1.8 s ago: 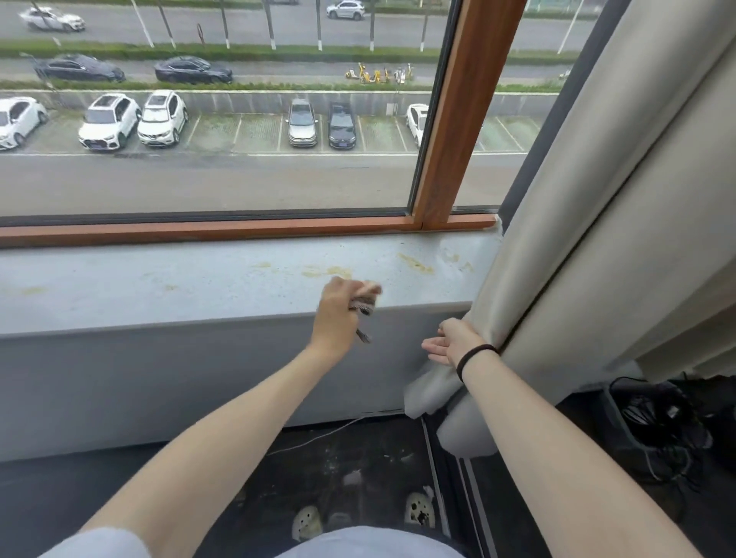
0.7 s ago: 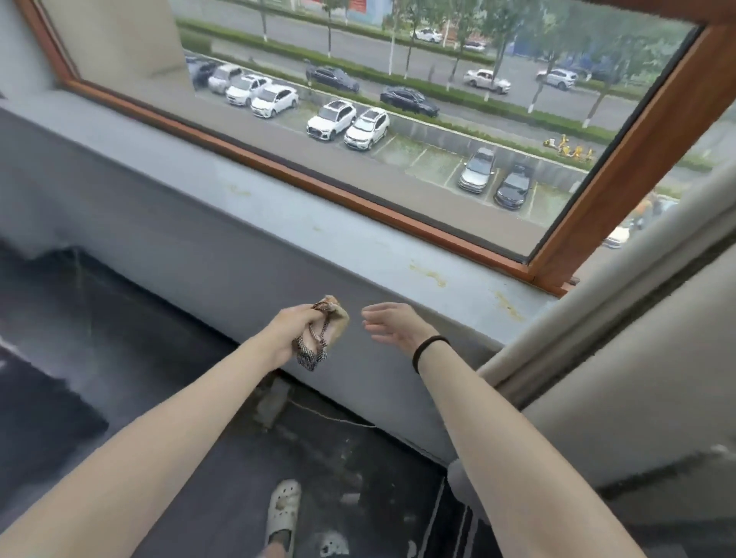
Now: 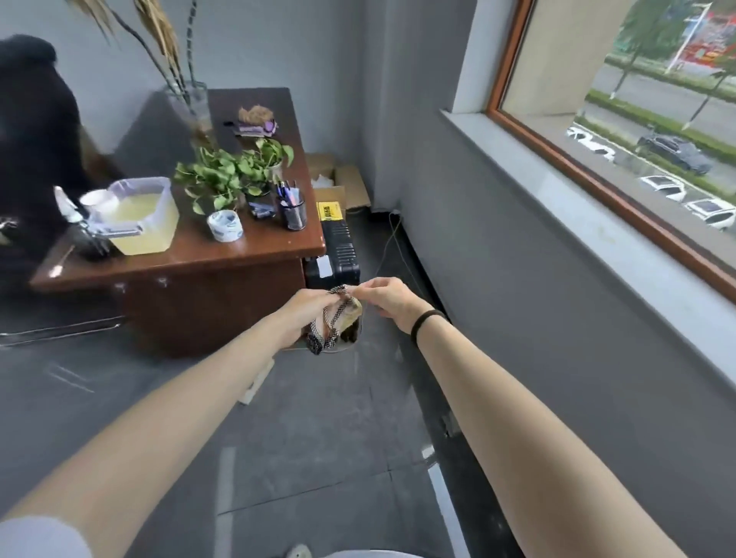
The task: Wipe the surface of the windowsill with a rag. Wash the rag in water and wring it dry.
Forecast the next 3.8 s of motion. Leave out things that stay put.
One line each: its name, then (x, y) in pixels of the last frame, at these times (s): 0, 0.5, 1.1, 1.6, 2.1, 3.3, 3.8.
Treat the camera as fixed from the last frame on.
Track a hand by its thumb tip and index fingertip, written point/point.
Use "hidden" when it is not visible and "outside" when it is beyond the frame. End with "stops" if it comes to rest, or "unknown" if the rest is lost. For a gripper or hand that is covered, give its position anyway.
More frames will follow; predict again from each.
beige rag with dark trim: (335, 319) (216, 278) (143, 205) (87, 169) (97, 178) (113, 202) (117, 200)
left hand: (340, 299)/(344, 309) (222, 259)/(227, 265) (138, 181)/(125, 188) (89, 156)/(86, 155) (104, 155)/(101, 155) (105, 183)/(113, 184) (127, 195)/(118, 200)
right hand: (344, 288)/(357, 296) (222, 255)/(235, 253) (170, 179)/(172, 187) (123, 163)/(124, 164) (99, 174)/(107, 177) (138, 202)/(136, 194) (137, 185)/(134, 184)

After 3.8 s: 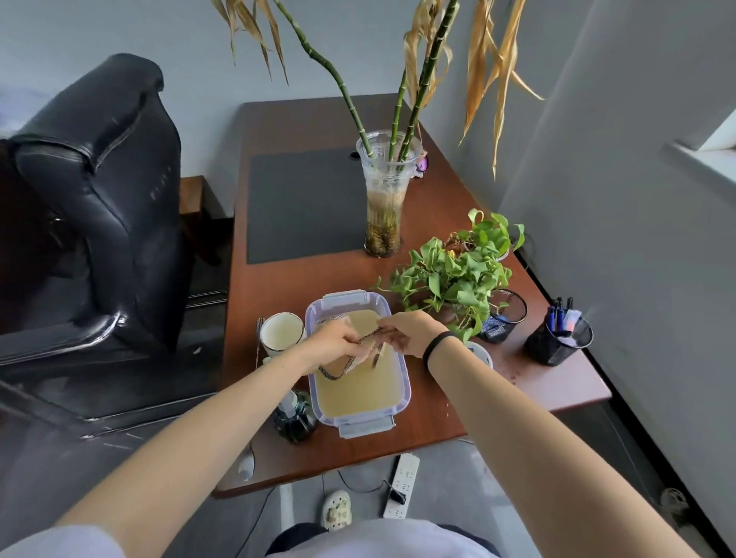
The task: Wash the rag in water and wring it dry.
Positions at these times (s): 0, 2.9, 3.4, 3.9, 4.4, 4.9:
beige rag with dark trim: (354, 357) (351, 381) (354, 381) (357, 381) (350, 369) (351, 372)
left hand: (369, 348)/(354, 356) (364, 356)/(373, 356) (363, 343)/(364, 346) (365, 356)/(380, 356) (343, 339)/(347, 343) (367, 340)/(362, 349)
right hand: (378, 326)/(380, 331) (367, 365)/(354, 366) (365, 364)/(364, 363) (367, 369)/(358, 366) (372, 373)/(364, 367) (371, 370)/(365, 371)

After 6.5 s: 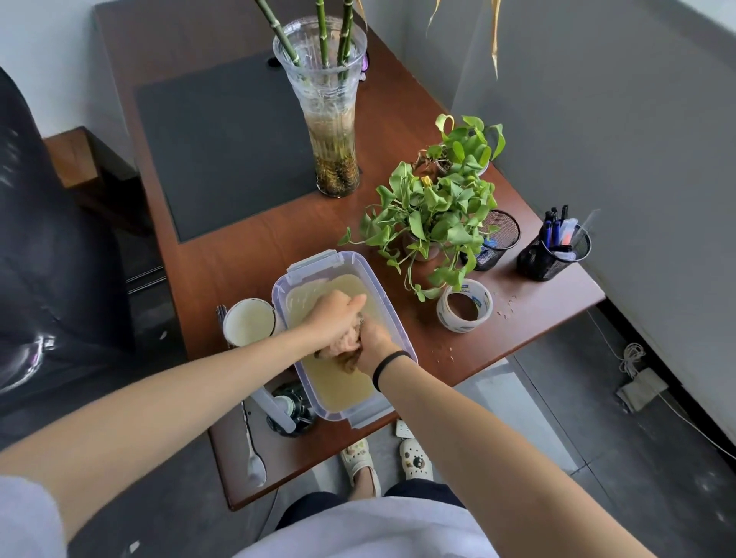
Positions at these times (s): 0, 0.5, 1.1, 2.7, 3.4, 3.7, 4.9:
beige rag with dark trim: (344, 347) (349, 348) (335, 330) (343, 343) (339, 371) (346, 339) (339, 362)
left hand: (362, 293)/(353, 322) (358, 267)/(354, 296) (326, 321)/(321, 313) (324, 314)/(321, 311) (365, 293)/(362, 317) (342, 278)/(334, 307) (356, 285)/(356, 324)
right hand: (349, 313)/(342, 335) (351, 288)/(343, 296) (342, 328)/(355, 334) (363, 346)/(358, 340) (347, 319)/(340, 338) (365, 306)/(338, 320) (357, 310)/(343, 313)

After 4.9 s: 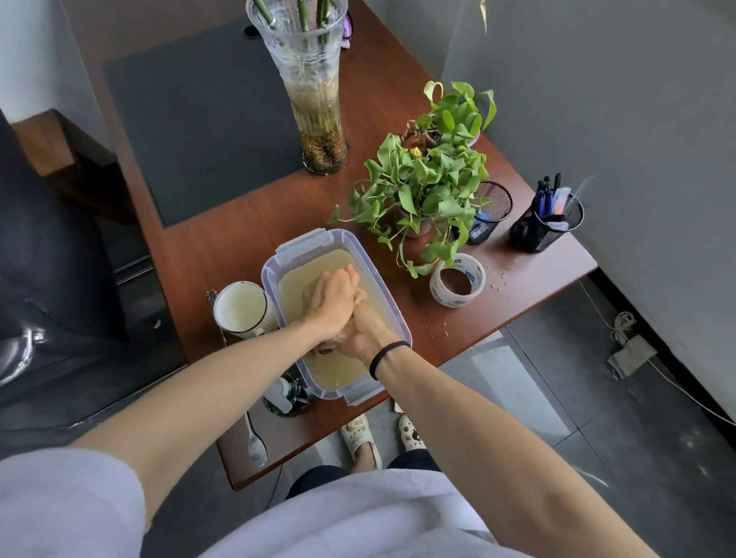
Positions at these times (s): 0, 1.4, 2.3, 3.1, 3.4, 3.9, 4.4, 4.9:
beige rag with dark trim: (333, 342) (335, 312) (337, 308) (337, 310) (335, 313) (336, 321) (336, 316) (343, 347)
left hand: (347, 263)/(349, 303) (335, 286)/(325, 289) (328, 306)/(325, 278) (316, 282)/(313, 287) (307, 284)/(308, 272) (328, 313)/(347, 324) (331, 291)/(323, 295) (374, 280)/(361, 306)
right hand: (349, 289)/(335, 293) (367, 296)/(353, 312) (345, 315)/(348, 312) (348, 309)/(345, 314) (349, 306)/(344, 313) (332, 337)/(334, 322) (364, 311)/(349, 320) (344, 302)/(329, 298)

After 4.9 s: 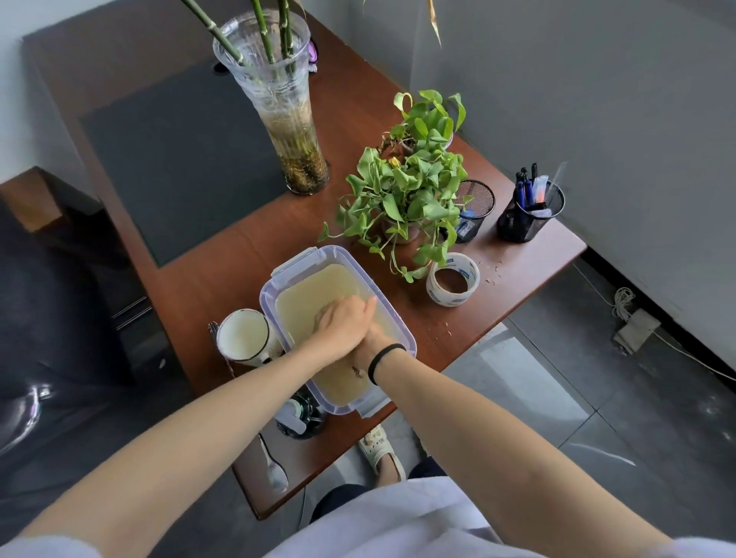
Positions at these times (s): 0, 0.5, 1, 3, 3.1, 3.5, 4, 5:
beige rag with dark trim: (350, 360) (338, 339) (339, 347) hidden (344, 356) (340, 332) (338, 322) (346, 318)
left hand: (371, 290)/(362, 318) (320, 284)/(315, 294) (336, 306)/(336, 307) (364, 288)/(356, 316) (358, 284)/(353, 312) (334, 265)/(324, 292) (319, 283)/(315, 289) (316, 330)/(328, 323)
right hand: (344, 315)/(329, 314) (345, 307)/(331, 319) (353, 343)/(365, 343) unknown

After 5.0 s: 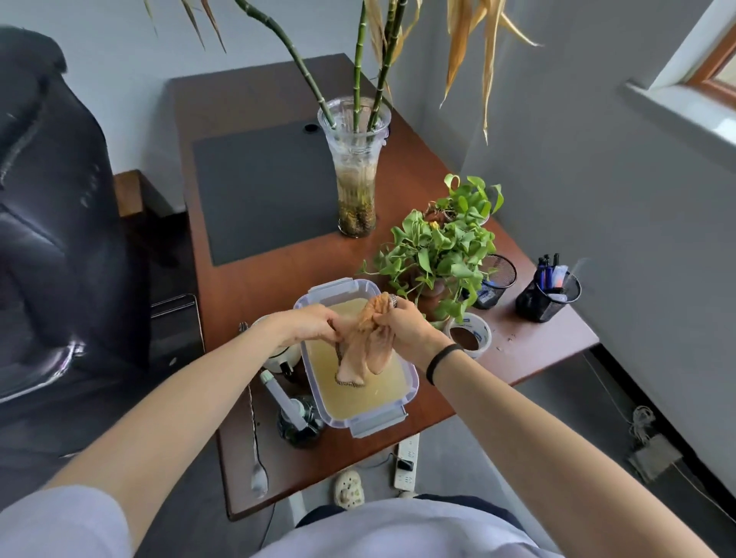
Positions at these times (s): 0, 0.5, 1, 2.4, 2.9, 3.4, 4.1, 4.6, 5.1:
beige rag with dark trim: (363, 342) (354, 333) (354, 339) (333, 364) (344, 346) (348, 354) (361, 322) (354, 310) (348, 306)
left hand: (335, 346)/(347, 343) (318, 292)/(326, 298) (334, 298)/(341, 305) (333, 309)/(337, 317) (348, 311)/(346, 327) (353, 294)/(346, 317) (354, 292)/(359, 303) (333, 270)/(354, 264) (310, 255)/(330, 252)
right hand: (374, 319)/(370, 307) (375, 331)/(374, 309) (343, 336)/(357, 345) (338, 359)/(344, 363) (359, 316)/(338, 326) (356, 321)/(342, 322) (364, 272)/(354, 288) (368, 254)/(333, 286) (348, 339)/(347, 333)

